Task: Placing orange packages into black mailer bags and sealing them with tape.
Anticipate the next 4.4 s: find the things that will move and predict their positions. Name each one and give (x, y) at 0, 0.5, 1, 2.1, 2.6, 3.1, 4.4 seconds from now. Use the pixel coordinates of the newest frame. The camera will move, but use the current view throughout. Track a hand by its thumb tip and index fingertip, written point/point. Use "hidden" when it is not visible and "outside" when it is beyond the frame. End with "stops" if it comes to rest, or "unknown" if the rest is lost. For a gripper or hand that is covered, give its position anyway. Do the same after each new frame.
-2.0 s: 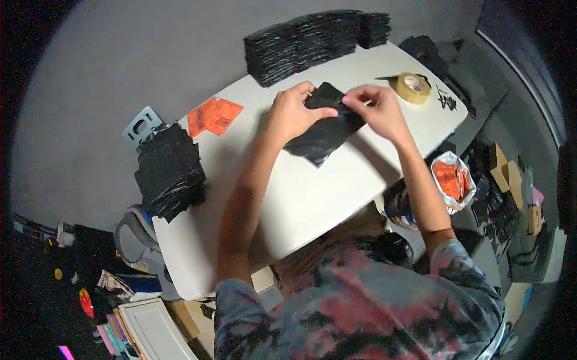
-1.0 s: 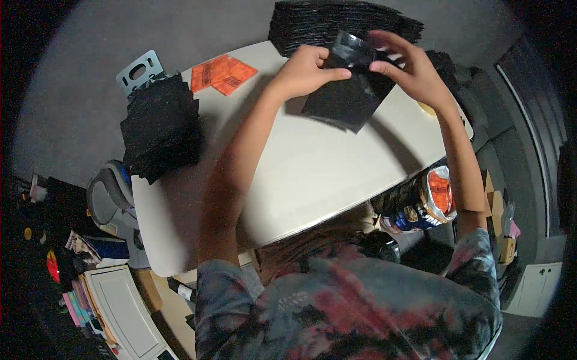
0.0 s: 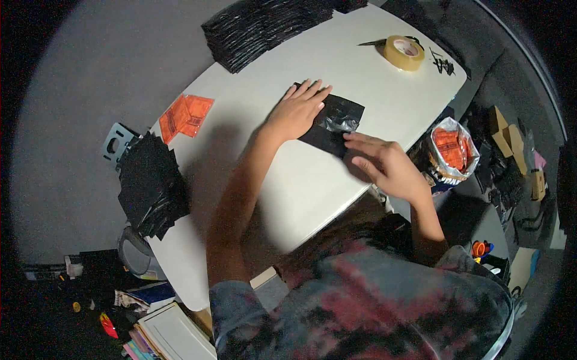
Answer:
black mailer bag: (326, 120) (317, 119) (313, 126) (312, 129) (324, 92) (311, 117) (265, 109)
left hand: (321, 105)/(328, 87) (316, 110)/(321, 92) (319, 120)/(315, 98) (317, 120)/(306, 97) (316, 102)/(307, 88) (292, 95)/(293, 95) (242, 110)/(223, 118)
right hand: (358, 160)/(351, 144) (328, 151)/(327, 127) (316, 146)/(325, 101) (326, 141)/(332, 94) (353, 99)/(360, 82) (333, 97)/(333, 100) (270, 88)/(280, 81)

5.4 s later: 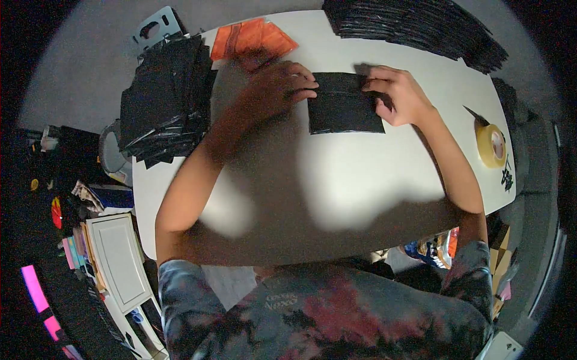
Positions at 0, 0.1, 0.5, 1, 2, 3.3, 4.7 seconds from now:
black mailer bag: (344, 103) (344, 103) (343, 107) (343, 107) (343, 106) (328, 102) (328, 92)
left hand: (313, 97)/(312, 87) (313, 95)/(312, 87) (329, 90)/(330, 76) (328, 102)/(326, 76) (320, 101)/(322, 79) (330, 127)/(326, 102) (158, 259)/(170, 250)
right hand: (380, 94)/(369, 87) (368, 96)/(358, 84) (335, 111)/(335, 75) (333, 109)/(336, 70) (340, 115)/(337, 80) (355, 104)/(342, 82) (358, 97)/(344, 77)

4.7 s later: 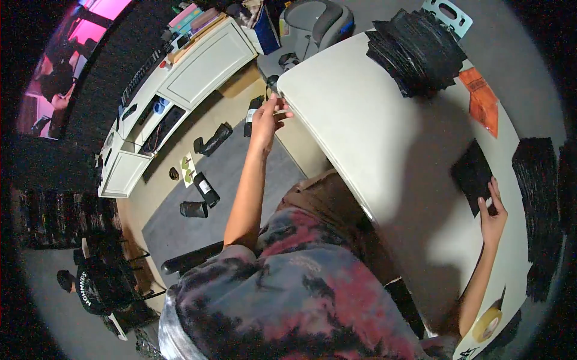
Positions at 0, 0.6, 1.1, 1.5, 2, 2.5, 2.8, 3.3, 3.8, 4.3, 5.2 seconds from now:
piece of clear tape: (273, 86) (274, 86) (458, 134) (488, 181) (486, 175) (486, 174) (485, 175) (483, 176) (479, 176) stops
left hand: (273, 95)/(285, 104) (279, 88)/(281, 93) (460, 153)/(473, 133) (467, 186)/(484, 173) (470, 184)/(483, 170) (475, 172)/(486, 160) (468, 168)/(493, 162) (473, 171)/(488, 164) (472, 171)/(471, 165) stops
right hand: (481, 200)/(489, 182) (480, 197)/(488, 182) (477, 198)/(486, 183) (476, 201)/(483, 191) (488, 195)/(487, 184) (487, 186)/(483, 188) (487, 186)/(483, 187) (482, 185)/(480, 188) stops

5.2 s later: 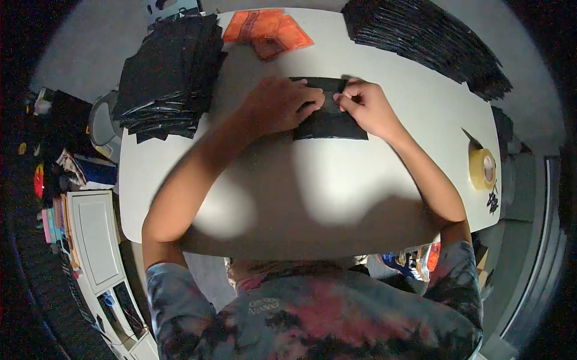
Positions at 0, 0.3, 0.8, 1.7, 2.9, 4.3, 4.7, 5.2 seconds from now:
black mailer bag: (329, 109) (329, 109) (327, 107) (338, 94) (326, 123) (329, 128) (397, 32) (399, 2)
left hand: (317, 107)/(316, 102) (320, 105)/(310, 103) (308, 109)/(311, 106) (283, 66)/(287, 57) (304, 87)/(309, 70) (324, 101)/(321, 76) (409, 2)/outside (437, 16)/outside
right hand: (338, 99)/(345, 107) (340, 100)/(346, 104) (341, 104)/(342, 96) (350, 93)/(346, 101) (312, 150)/(308, 96) (376, 60)/(370, 74) (370, 66)/(369, 67) (369, 71)/(367, 68)

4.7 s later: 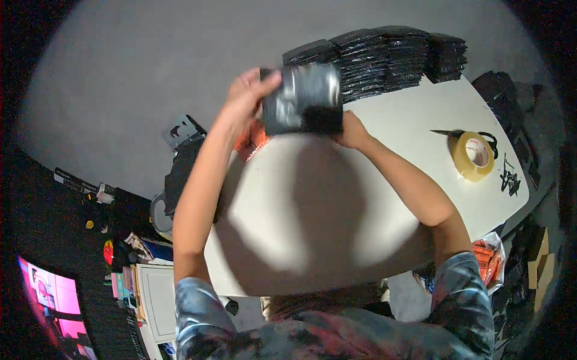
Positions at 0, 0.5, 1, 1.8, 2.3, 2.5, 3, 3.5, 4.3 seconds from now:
black mailer bag: (302, 99) (304, 64) (298, 58) (303, 49) (295, 53) (295, 53) hidden hidden hidden
orange packet: hidden hidden hidden hidden (252, 150) (261, 158) (300, 159) (300, 147) (323, 142)
orange packet: (252, 140) (252, 140) (252, 140) (252, 140) (275, 156) (285, 175) (283, 198) (287, 196) (265, 194)
left hand: (280, 79)/(276, 73) (328, 52)/(321, 35) (318, 51)/(310, 44) (287, 67)/(287, 52) (272, 162)/(263, 147) (285, 180)/(281, 161) (284, 197)/(291, 182) (308, 186)/(299, 165) (303, 188)/(293, 161)
right hand: (323, 128)/(324, 128) (323, 133)/(323, 130) (318, 134)/(321, 132) (322, 131)/(327, 131) (323, 127)/(334, 134) (310, 139)/(321, 137) (318, 127)/(319, 123) (309, 150)/(308, 138) (319, 138)/(322, 123)

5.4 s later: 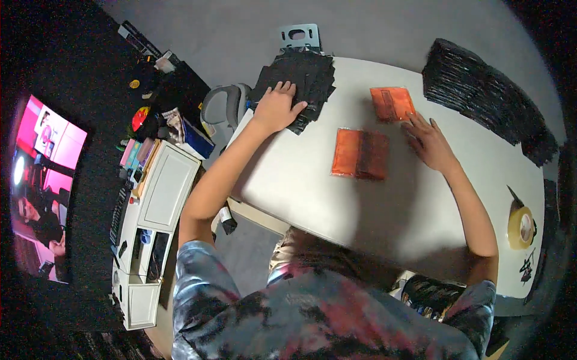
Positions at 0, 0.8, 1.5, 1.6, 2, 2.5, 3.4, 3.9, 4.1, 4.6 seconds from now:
black mailer bag: (296, 83) (369, 148) (390, 171) (390, 171) (388, 169) (387, 166) (383, 162) (380, 150) (377, 147) (374, 140)
orange packet: (361, 154) (361, 154) (361, 154) (361, 154) (361, 154) (361, 154) (456, 179) (456, 181) (450, 183) (443, 186)
left hand: (305, 102)/(291, 83) (349, 180)/(368, 168) (384, 169)/(397, 136) (384, 175)/(394, 138) (379, 194)/(394, 139) (363, 193)/(382, 133) (379, 170)/(393, 145) (372, 156)/(391, 137) (372, 154)/(391, 135) (407, 188)/(423, 179)
right hand: (415, 141)/(407, 125) (404, 151)/(409, 149) (432, 143)/(435, 136) (407, 163)/(413, 142) (387, 187)/(403, 149) (383, 188)/(405, 149) (451, 170)/(458, 152) (434, 176)/(448, 155) (428, 183)/(440, 157) (445, 208)/(450, 197)

